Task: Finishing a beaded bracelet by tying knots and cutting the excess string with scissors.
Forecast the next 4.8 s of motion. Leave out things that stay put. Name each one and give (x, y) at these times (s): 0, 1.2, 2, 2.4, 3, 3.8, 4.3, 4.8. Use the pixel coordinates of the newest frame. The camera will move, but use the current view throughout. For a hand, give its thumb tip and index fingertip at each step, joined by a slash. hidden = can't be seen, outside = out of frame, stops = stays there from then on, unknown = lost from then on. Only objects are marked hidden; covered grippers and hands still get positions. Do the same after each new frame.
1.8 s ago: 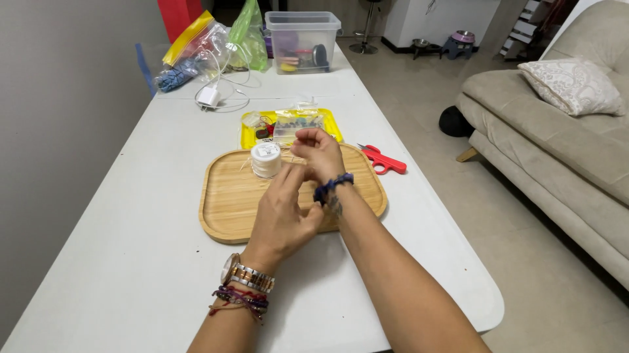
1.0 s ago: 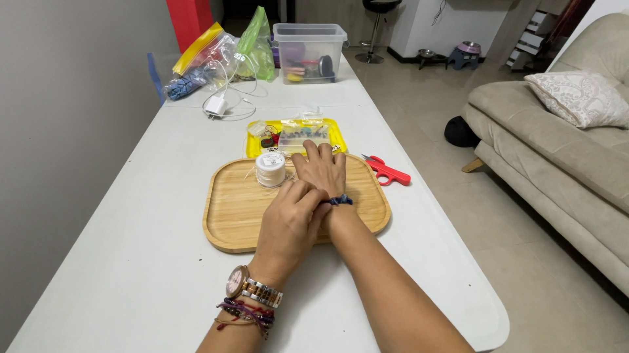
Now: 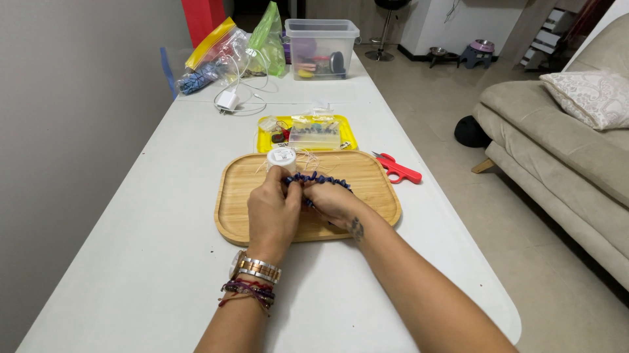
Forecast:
blue beaded bracelet: (316, 183) (307, 200) (315, 201) (315, 207) (321, 201) (316, 197) stops
left hand: (295, 185)/(292, 180) (299, 193)/(294, 194) (306, 193)/(296, 181) (300, 204)/(309, 207) (316, 205)/(312, 195) (323, 237)/(312, 183) (269, 204)/(252, 218) (287, 207)/(268, 186)
right hand: (298, 196)/(292, 188) (320, 201)/(322, 195) (333, 192)/(333, 178) (338, 211)/(331, 217) (336, 211)/(329, 193) (338, 227)/(345, 183) (369, 260)/(384, 274) (358, 275)/(367, 282)

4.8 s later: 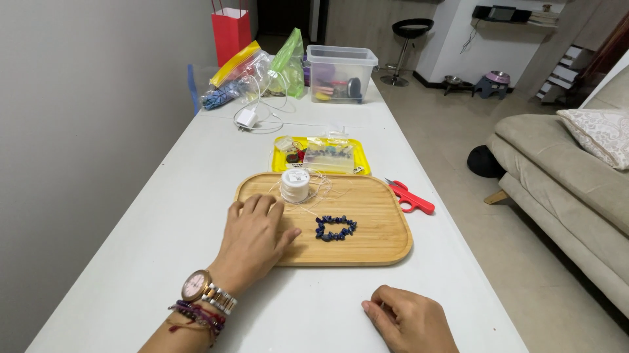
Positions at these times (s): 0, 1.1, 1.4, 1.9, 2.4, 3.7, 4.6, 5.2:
spool of white string: (295, 184) (236, 139) (274, 173) (285, 190) (283, 169) (295, 204) (200, 175) (188, 190)
left hand: (300, 230)/(283, 207) (243, 143)/(219, 135) (272, 183)/(274, 150) (283, 201)/(289, 174) (292, 186)/(278, 154) (297, 225)/(303, 184) (193, 189)/(202, 164) (326, 239)/(331, 224)
right hand: (367, 306)/(375, 313) (271, 192)/(266, 189) (284, 152)/(276, 151) (292, 167)/(285, 163) (304, 190)/(297, 188) (310, 172)/(303, 169) (309, 210)/(312, 214) (365, 198)/(358, 194)

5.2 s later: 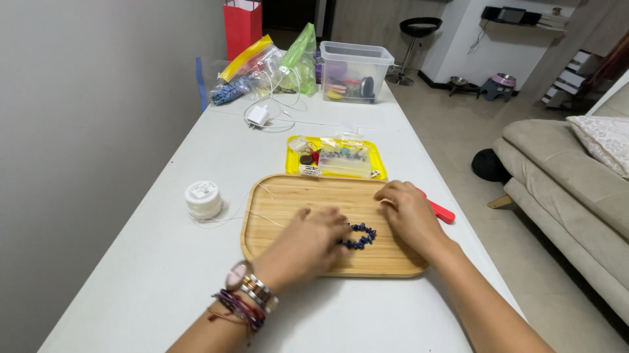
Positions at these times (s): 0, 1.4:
blue beaded bracelet: (358, 236) (336, 231)
left hand: (345, 251)/(350, 234) (233, 203)/(230, 217)
right hand: (383, 206)/(375, 201) (537, 274)/(517, 282)

